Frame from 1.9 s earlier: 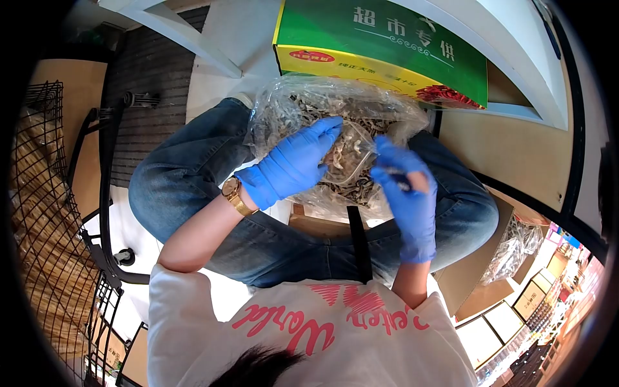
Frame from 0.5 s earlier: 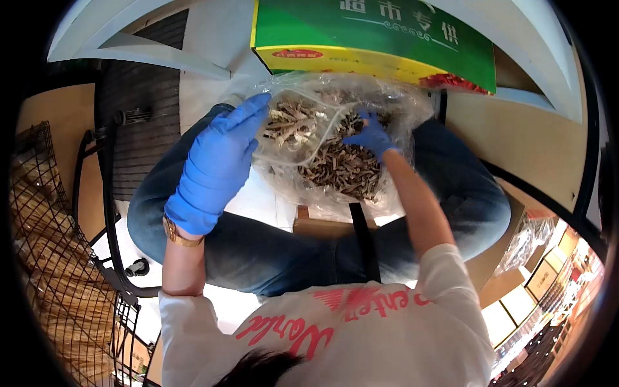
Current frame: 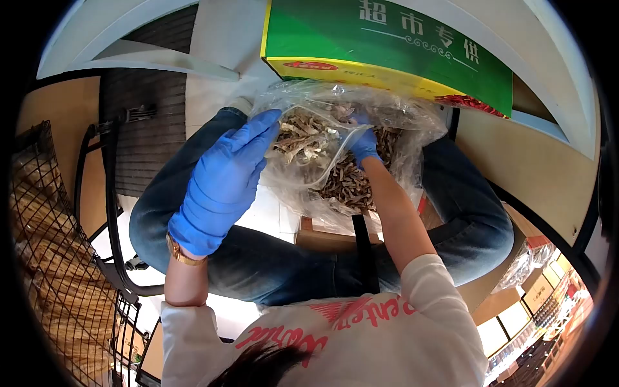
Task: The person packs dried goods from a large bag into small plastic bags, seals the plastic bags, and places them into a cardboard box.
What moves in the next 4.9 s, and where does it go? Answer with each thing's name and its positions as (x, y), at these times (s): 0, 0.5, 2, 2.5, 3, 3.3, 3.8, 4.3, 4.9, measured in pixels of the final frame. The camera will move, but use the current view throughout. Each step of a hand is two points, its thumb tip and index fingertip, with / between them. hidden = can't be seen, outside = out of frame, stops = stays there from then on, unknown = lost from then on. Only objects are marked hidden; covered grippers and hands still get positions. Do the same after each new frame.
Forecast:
clear zip bag of dried mushrooms: (308, 145) (303, 151) (347, 183) (363, 204) (326, 196) (311, 173) (312, 168) (302, 165) (328, 186)
handful of dried mushroom strips: hidden hidden hidden hidden hidden hidden hidden (364, 148) (364, 200)
left hand: (254, 161)/(279, 125) (255, 158)/(276, 124) (318, 188)/(336, 149) (310, 198)/(347, 181) (284, 200)/(312, 183) (265, 169)/(288, 146) (268, 167)/(288, 144) (259, 158)/(282, 136) (295, 175)/(319, 147)
right hand: (337, 136)/(347, 119) (346, 151)/(351, 135) (363, 218)/(365, 191) (421, 203)/(423, 190) (346, 158)/(357, 130) (332, 136)/(338, 108) (331, 123)/(330, 106) (351, 154)/(360, 142) (358, 210)/(376, 190)

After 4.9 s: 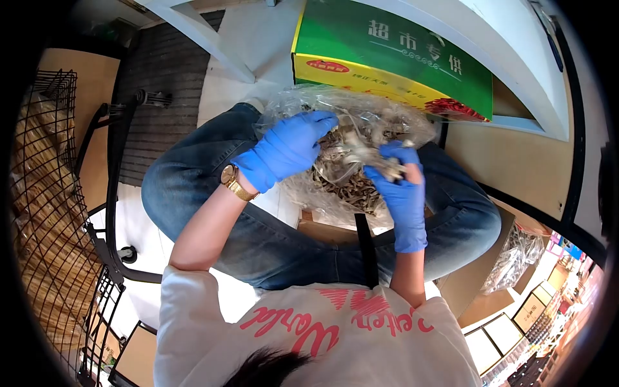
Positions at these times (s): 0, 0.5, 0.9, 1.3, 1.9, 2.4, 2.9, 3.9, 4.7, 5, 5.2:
clear zip bag of dried mushrooms: (340, 153) (349, 152) (353, 146) (357, 154) (374, 158) (379, 163) (397, 163) (433, 132) (407, 158) (408, 156) (413, 146)
handful of dried mushroom strips: (372, 160) (347, 152) hidden hidden hidden hidden hidden hidden hidden hidden hidden
left hand: (314, 142)/(335, 120) (317, 141)/(339, 129) (318, 130)/(328, 131) (327, 145)/(334, 144) (328, 141)/(331, 141) (336, 148)/(348, 149) (356, 141)/(370, 144) (403, 162)/(454, 86) (391, 145)/(388, 134) (402, 143)/(402, 131) (400, 130)/(402, 119)
right hand: (367, 171)/(382, 150) (385, 165)/(396, 142) (395, 162)/(397, 145) (385, 168)/(391, 134) (417, 181)/(406, 168) (426, 190)/(419, 178) (439, 187)/(433, 176) (469, 153)/(473, 135) (435, 155)/(440, 150) (426, 147)/(430, 146) (435, 139)/(439, 140)

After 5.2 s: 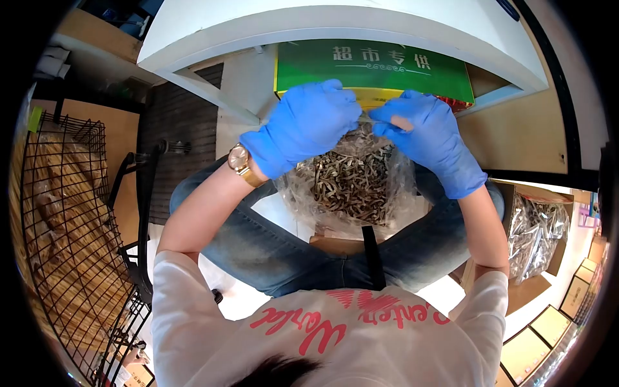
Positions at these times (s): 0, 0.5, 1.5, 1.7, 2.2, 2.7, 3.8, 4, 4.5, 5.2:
clear zip bag of dried mushrooms: (362, 137) (351, 128) (368, 116) (374, 118) (375, 117) (375, 100) (384, 131) (373, 118) (386, 140) (416, 204)
left hand: (348, 127)/(344, 118) (345, 105)/(353, 90) (326, 93)/(347, 78) (343, 92)/(350, 80) (361, 90)/(353, 76) (343, 70)/(337, 60) (373, 113)/(360, 103) (343, 99)/(328, 91) (314, 119)/(309, 103) (326, 155)/(336, 137)
right hand: (381, 126)/(385, 125) (389, 120)/(389, 111) (409, 108)/(405, 101) (408, 101)/(408, 94) (386, 87)/(391, 83) (427, 87)/(425, 81) (406, 104)/(396, 92) (428, 103)/(418, 90) (463, 131)/(451, 115) (423, 208)/(433, 206)

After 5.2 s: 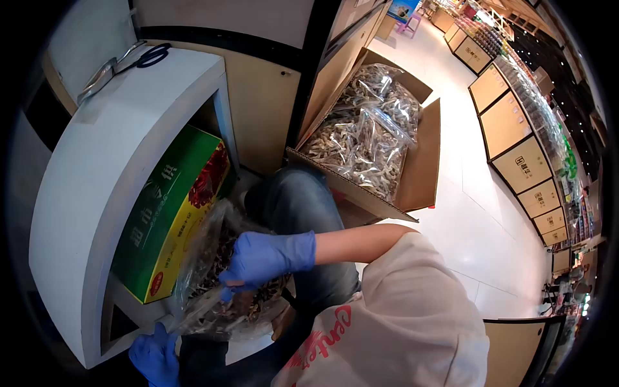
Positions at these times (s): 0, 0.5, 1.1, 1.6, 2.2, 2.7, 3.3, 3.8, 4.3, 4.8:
clear zip bag of dried mushrooms: (213, 305) (420, 26) (366, 173) (376, 161) (354, 146) (353, 128) stops
clear zip bag: hidden hidden hidden hidden hidden hidden hidden (140, 235) (183, 263) (217, 266)
left hand: (167, 334)/(157, 325) (162, 322)/(159, 313) (179, 321)/(177, 316) (185, 326)/(183, 322) (193, 325)/(191, 323) (187, 318)/(182, 312) (158, 259)/(152, 250) (136, 255)/(139, 256) (223, 295)/(218, 284) (190, 301)/(194, 300)
right hand: (234, 286)/(237, 276) (529, 79)/(517, 53) (421, 164)/(417, 157) (405, 137)/(399, 140) (333, 125)/(360, 108) (280, 146)/(286, 147) (225, 274)/(220, 272) (208, 294)/(198, 286) (203, 261)/(204, 235) (249, 241)/(253, 204)

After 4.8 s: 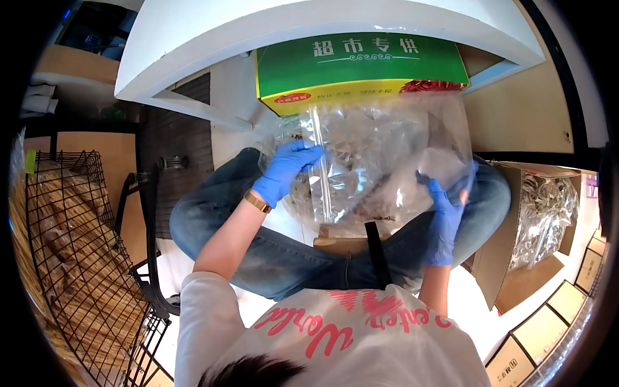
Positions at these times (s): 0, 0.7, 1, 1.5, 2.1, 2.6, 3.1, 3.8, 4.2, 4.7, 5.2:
clear zip bag: (387, 160) (356, 196) (346, 192) (350, 210) (346, 209) (358, 197) (354, 191) (365, 181) (356, 170) (343, 157) (283, 138)
left hand: (318, 150)/(320, 151) (343, 244)/(342, 228) (332, 237)/(333, 223) (352, 242)/(341, 237) (340, 229)/(335, 228) (342, 216)/(331, 222) (378, 238)/(367, 241) (375, 255)/(401, 204) (378, 240)/(386, 216) (318, 186)/(315, 162) (271, 145)/(269, 115)
right hand: (436, 182)/(467, 165) (352, 225)/(345, 208) (343, 228)/(343, 208) (354, 226)/(345, 221) (344, 228)/(341, 219) (364, 229)/(361, 217) (392, 204)/(361, 194) (331, 187)/(328, 155) (351, 181)/(349, 159) (395, 195)/(384, 182) (358, 192)/(353, 167)

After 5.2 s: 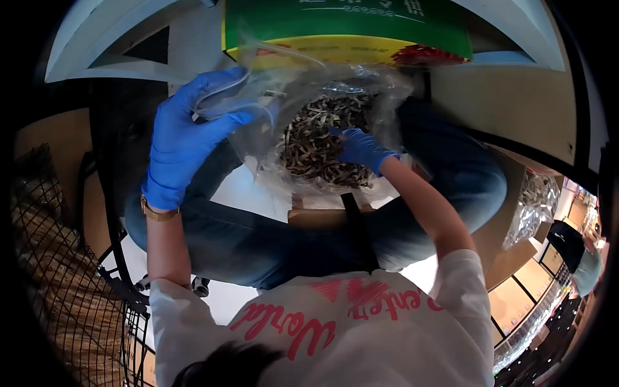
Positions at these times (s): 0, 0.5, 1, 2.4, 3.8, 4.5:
clear zip bag: (256, 106) (278, 96) (289, 108) (320, 133) (323, 145) (320, 151)
handful of dried mushroom strips: hidden hidden hidden (437, 161) (328, 139) (323, 148)
left hand: (240, 118)/(237, 75) (252, 138)/(240, 97) (270, 150)/(255, 108) (308, 156)/(302, 109) (298, 168)/(308, 122) (292, 168)/(296, 124)
right hand: (336, 160)/(332, 130) (318, 146)/(316, 117) (323, 134)/(324, 115) (425, 178)/(451, 164) (361, 207)/(319, 194) (390, 166)/(389, 132)

